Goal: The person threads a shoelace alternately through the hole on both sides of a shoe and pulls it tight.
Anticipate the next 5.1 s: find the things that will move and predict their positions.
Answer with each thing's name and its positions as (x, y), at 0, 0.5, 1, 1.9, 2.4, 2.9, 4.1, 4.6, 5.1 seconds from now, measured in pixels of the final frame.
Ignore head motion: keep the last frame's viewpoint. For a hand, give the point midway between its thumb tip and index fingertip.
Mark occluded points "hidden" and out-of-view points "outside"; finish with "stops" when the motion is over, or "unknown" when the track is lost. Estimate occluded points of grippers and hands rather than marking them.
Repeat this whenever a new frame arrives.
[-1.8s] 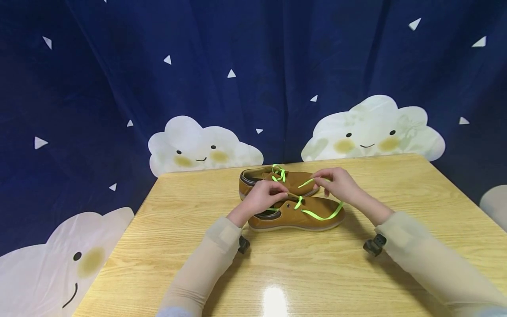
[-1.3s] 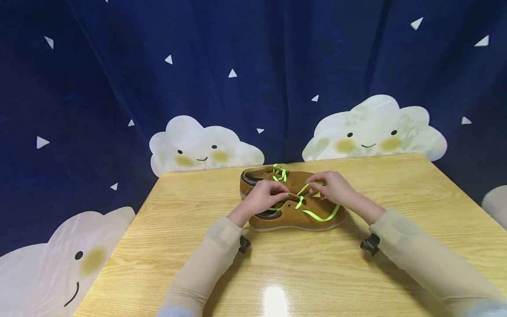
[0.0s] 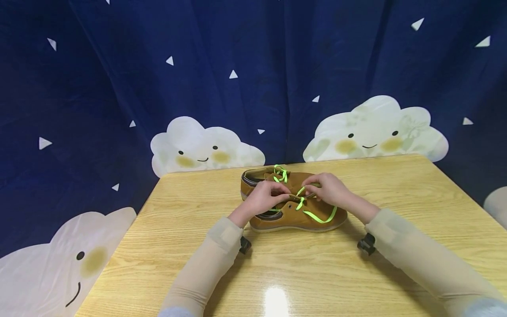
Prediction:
neon green shoelace: (315, 217) (315, 219) (313, 221) (314, 223) (314, 222) (313, 222) (279, 198) (273, 199) (269, 200)
left hand: (292, 196) (290, 193) (290, 193) (290, 195) (292, 198) (290, 198) (246, 203) (226, 205) (218, 206)
right hand: (306, 188) (301, 192) (298, 193) (297, 192) (297, 193) (297, 193) (297, 193) (300, 192) (312, 208)

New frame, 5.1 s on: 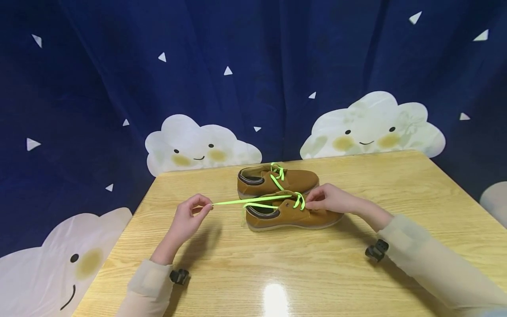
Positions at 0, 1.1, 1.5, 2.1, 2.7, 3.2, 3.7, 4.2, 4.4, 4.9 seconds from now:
neon green shoelace: (265, 199) (265, 192) (269, 196) (268, 202) (267, 201) (269, 202) (272, 203) (277, 203) (279, 204) (283, 204)
left hand: (214, 205) (206, 177) (227, 167) (248, 178) (259, 182) (265, 188) (273, 192) (279, 199) (280, 201) (283, 202)
right hand: (309, 206) (308, 210) (308, 210) (299, 196) (294, 204) stops

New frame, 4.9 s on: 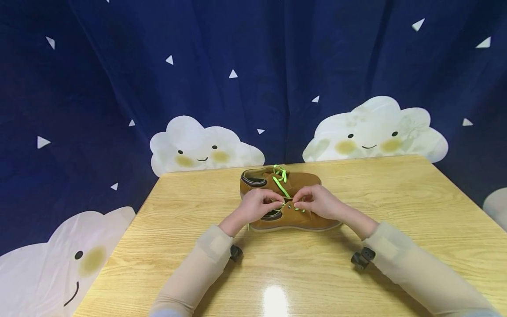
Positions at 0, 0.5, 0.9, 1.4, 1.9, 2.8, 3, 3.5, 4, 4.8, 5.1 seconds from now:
neon green shoelace: (285, 205) (292, 207) (291, 208) (288, 205) (291, 208) (305, 214) (308, 215) (312, 216) (307, 217) (300, 213) (297, 211)
left hand: (286, 203) (287, 205) (287, 205) (287, 205) (286, 205) (287, 210) (286, 210) (286, 210) (286, 210) (271, 210) (258, 207)
right hand: (297, 206) (296, 204) (298, 206) (295, 210) (300, 212) (342, 228) (356, 232) (373, 236) (360, 232) (319, 203) (305, 197)

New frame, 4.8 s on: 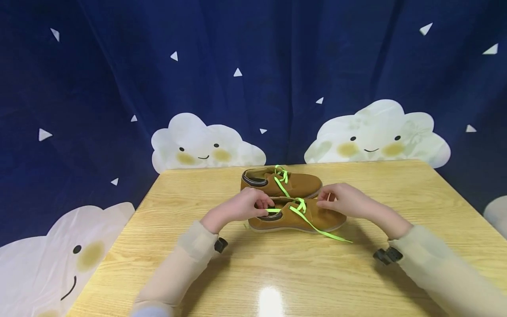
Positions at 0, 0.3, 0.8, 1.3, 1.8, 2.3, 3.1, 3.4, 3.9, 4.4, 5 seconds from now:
neon green shoelace: (301, 214) (299, 212) (293, 208) (292, 207) (292, 207) (298, 211) stops
left hand: (273, 210) (260, 207) (232, 202) (229, 185) (245, 172) (283, 193) (284, 204) (287, 202) (288, 203) (288, 203) (286, 198)
right hand: (321, 205) (306, 198) (298, 200) (298, 198) (298, 198) (299, 199) (299, 199) (298, 200) (297, 197) (292, 196) (296, 193)

